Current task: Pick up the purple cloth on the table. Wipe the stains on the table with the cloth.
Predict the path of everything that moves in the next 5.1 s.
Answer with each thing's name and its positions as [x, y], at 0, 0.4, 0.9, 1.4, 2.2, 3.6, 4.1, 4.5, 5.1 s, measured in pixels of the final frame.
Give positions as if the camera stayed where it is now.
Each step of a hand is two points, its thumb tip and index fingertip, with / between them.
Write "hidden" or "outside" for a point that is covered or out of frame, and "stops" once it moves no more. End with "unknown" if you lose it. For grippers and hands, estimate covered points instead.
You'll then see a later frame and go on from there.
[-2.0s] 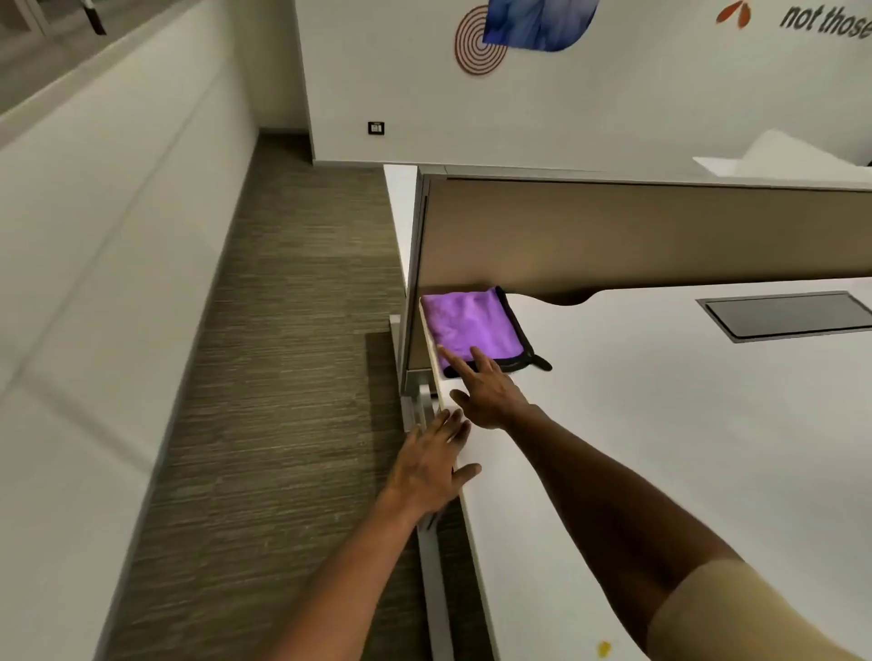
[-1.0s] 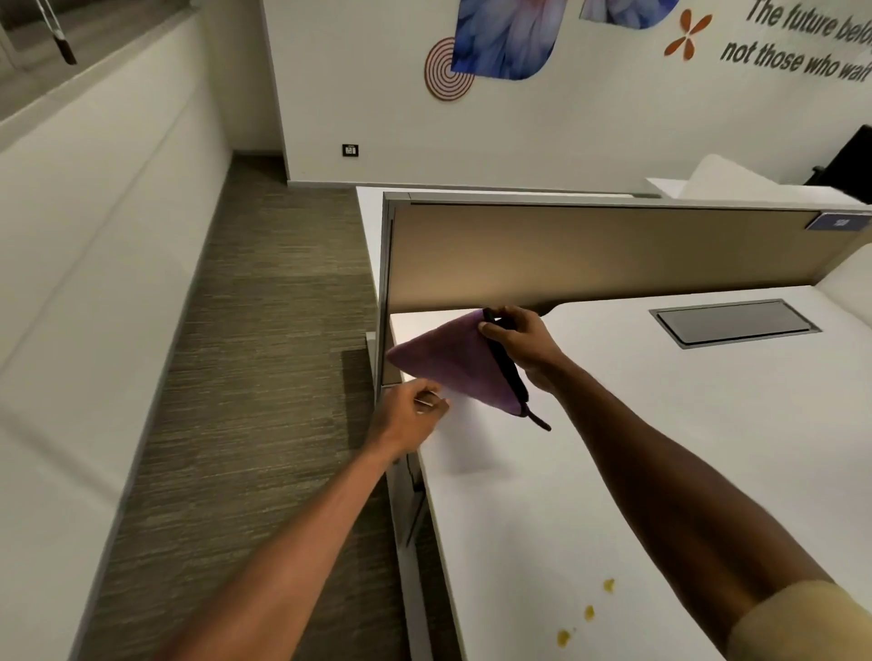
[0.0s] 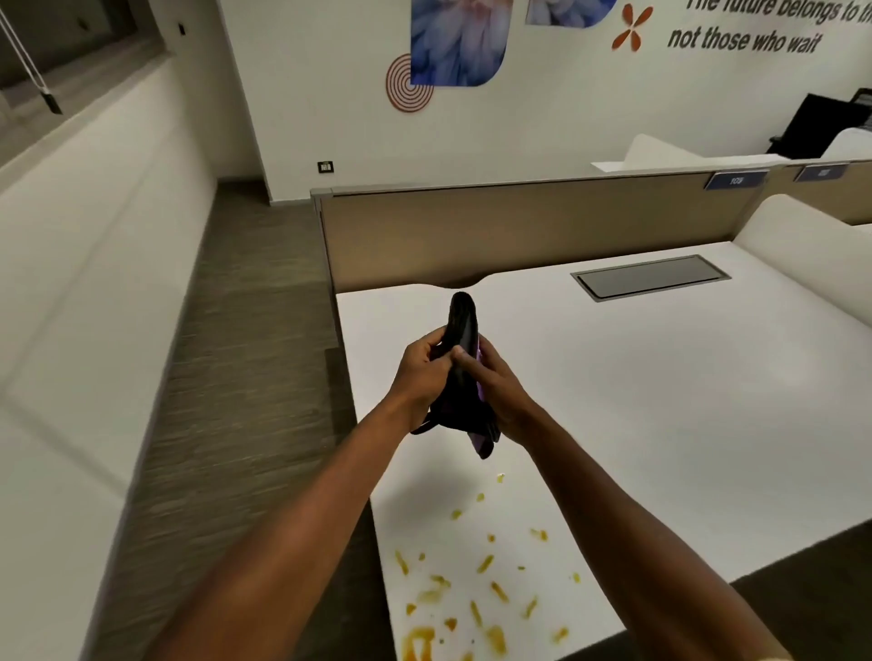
purple cloth with black trim: [462, 379] [542, 418] [597, 434] [631, 441] [643, 444] [532, 477] [542, 489] [610, 543] [546, 526]
left hand: [456, 348]/[465, 331] [517, 380]/[531, 367] [608, 399]/[585, 368] [590, 410]/[568, 360] [528, 419]/[497, 400] [421, 481]/[431, 447] stops
right hand: [454, 351]/[452, 335] [530, 407]/[525, 372] [615, 397]/[581, 388] [644, 415]/[613, 396] [634, 422]/[625, 405] [498, 496]/[489, 463] [500, 500]/[496, 467] [563, 539]/[575, 509] [524, 527]/[533, 496]

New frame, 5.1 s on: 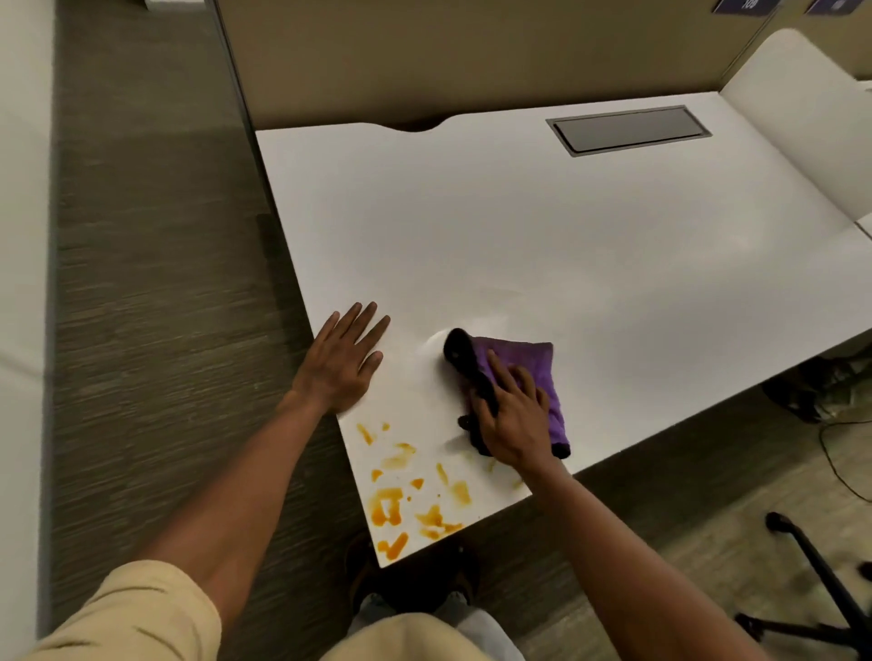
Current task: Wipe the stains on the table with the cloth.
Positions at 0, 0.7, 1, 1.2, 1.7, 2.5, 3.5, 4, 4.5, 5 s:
purple cloth with black trim: [512, 391] [473, 372] [533, 386] [457, 345] [475, 362] [526, 403] [526, 455] [515, 469] [490, 489] [477, 491]
left hand: [376, 352]/[383, 316] [376, 354]/[382, 319] [380, 355]/[384, 317] [379, 355]/[379, 314] [379, 353]/[376, 312] [378, 353]/[375, 313] [399, 364]/[410, 330] stops
right hand: [488, 393]/[497, 363] [440, 381]/[444, 348] [477, 393]/[485, 355] [418, 367]/[418, 326] [442, 394]/[436, 354] [490, 424]/[489, 383] [489, 489]/[490, 442] [477, 512]/[478, 461] [457, 534]/[459, 482] [446, 525]/[448, 475]

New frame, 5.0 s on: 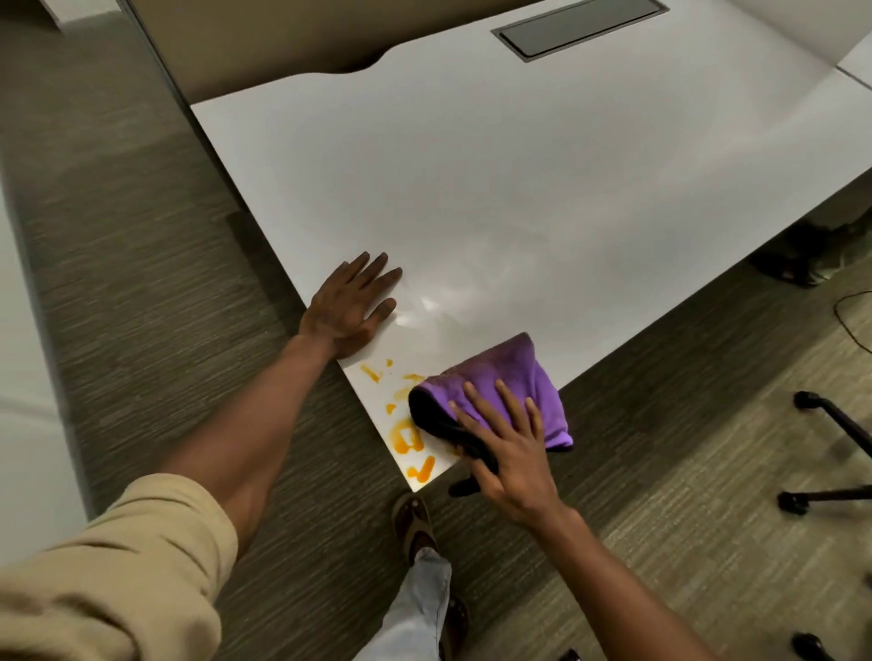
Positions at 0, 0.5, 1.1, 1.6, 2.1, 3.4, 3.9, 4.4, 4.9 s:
purple cloth with black trim: [493, 401] [497, 402] [492, 391] [498, 394] [497, 392] [402, 365] [410, 403] [449, 392] [474, 404]
left hand: [390, 301]/[396, 269] [390, 301]/[395, 270] [389, 301]/[394, 271] [391, 311]/[402, 281] [390, 308]/[402, 280] [366, 298]/[383, 260] [368, 297]/[385, 261] [369, 313]/[386, 276] [370, 321]/[382, 279]
right hand: [469, 439]/[461, 392] [477, 443]/[466, 399] [469, 411]/[467, 368] [475, 405]/[487, 365] [472, 395]/[483, 357] [384, 389]/[366, 354] [386, 430]/[366, 394] [436, 407]/[426, 365] [459, 422]/[449, 380]

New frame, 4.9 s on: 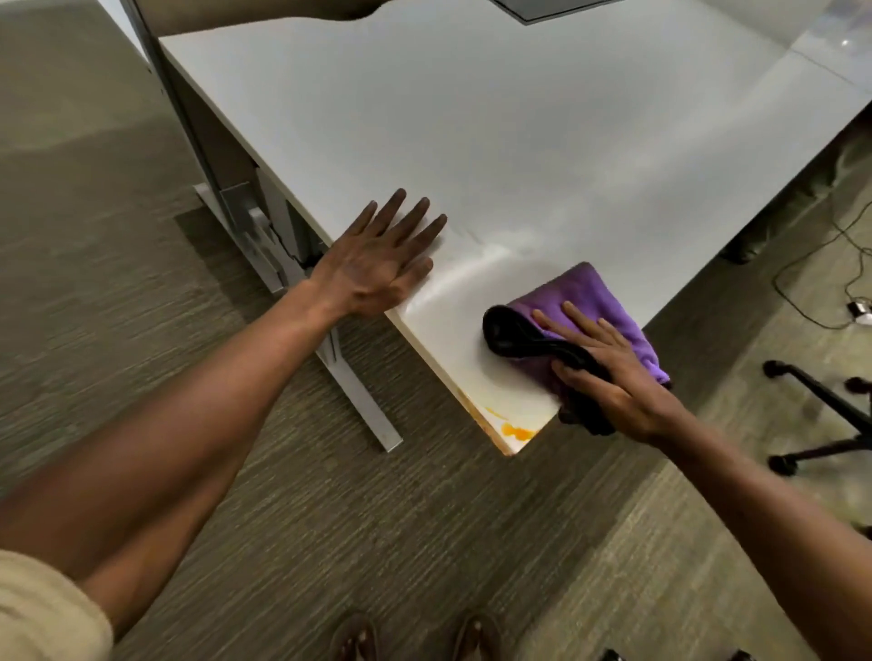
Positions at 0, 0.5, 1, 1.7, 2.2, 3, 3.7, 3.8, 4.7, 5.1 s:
purple cloth with black trim: [575, 339] [590, 338] [604, 329] [584, 380] [599, 393] [583, 391] [569, 389] [579, 372] [581, 374] [596, 367]
left hand: [429, 259]/[437, 212] [480, 293]/[490, 247] [484, 298]/[492, 245] [496, 302]/[503, 257] stops
right hand: [558, 364]/[538, 318] [576, 355]/[565, 310] [589, 341]/[587, 301] [573, 406]/[564, 359] [567, 410]/[599, 364] unknown

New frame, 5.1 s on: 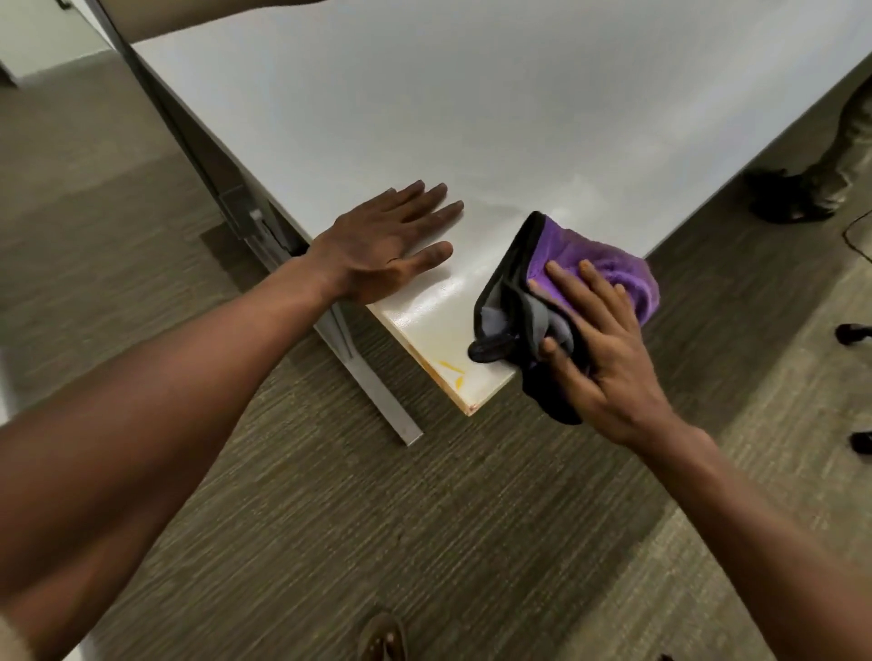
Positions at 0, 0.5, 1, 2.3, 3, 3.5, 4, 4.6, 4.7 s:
purple cloth with black trim: [561, 305] [534, 324] [532, 327] [522, 330] [509, 333] [525, 295] [482, 303] [472, 318] [474, 321]
left hand: [447, 247]/[459, 203] [448, 248]/[460, 202] [448, 248]/[460, 201] [442, 236]/[451, 190] [437, 233]/[441, 184] [428, 224]/[431, 176] [421, 208]/[422, 157] [412, 188]/[409, 151] [413, 190]/[410, 152]
right hand: [533, 358]/[534, 286] [509, 385]/[509, 305] [524, 391]/[497, 314] [493, 338]/[470, 296] [499, 336]/[477, 289] [483, 275]/[479, 245] [396, 311]/[412, 250] [395, 346]/[404, 264] [399, 348]/[406, 267]

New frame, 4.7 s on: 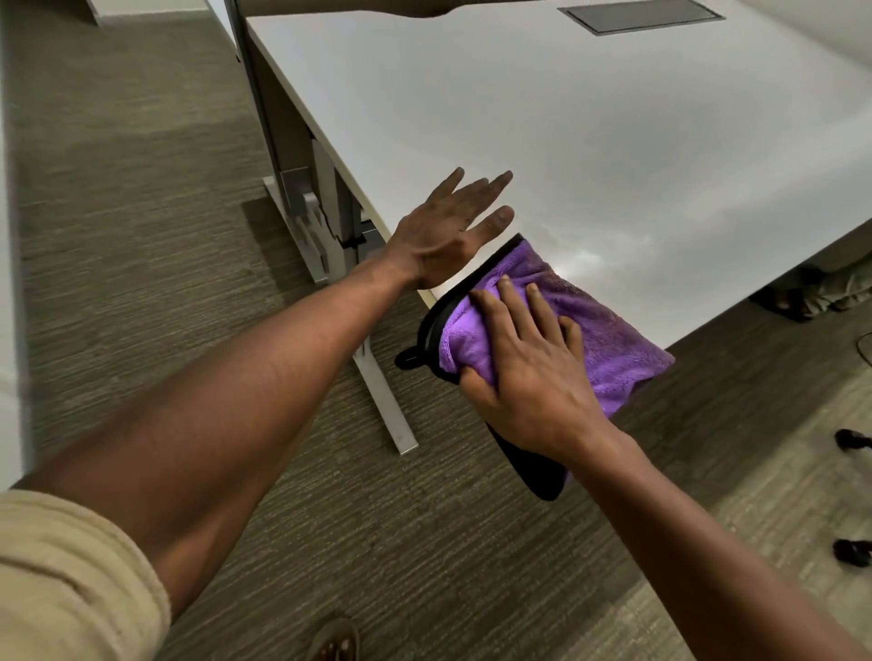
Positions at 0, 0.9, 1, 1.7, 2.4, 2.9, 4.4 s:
purple cloth with black trim: [540, 352] [547, 340] [546, 339] [552, 362] [541, 367] [542, 373] [550, 354]
right hand: [462, 362]/[482, 285] [459, 332]/[488, 269] [459, 336]/[486, 270] [498, 360]/[503, 288] [461, 362]/[475, 293] [464, 376]/[485, 295] [483, 336]/[495, 273]

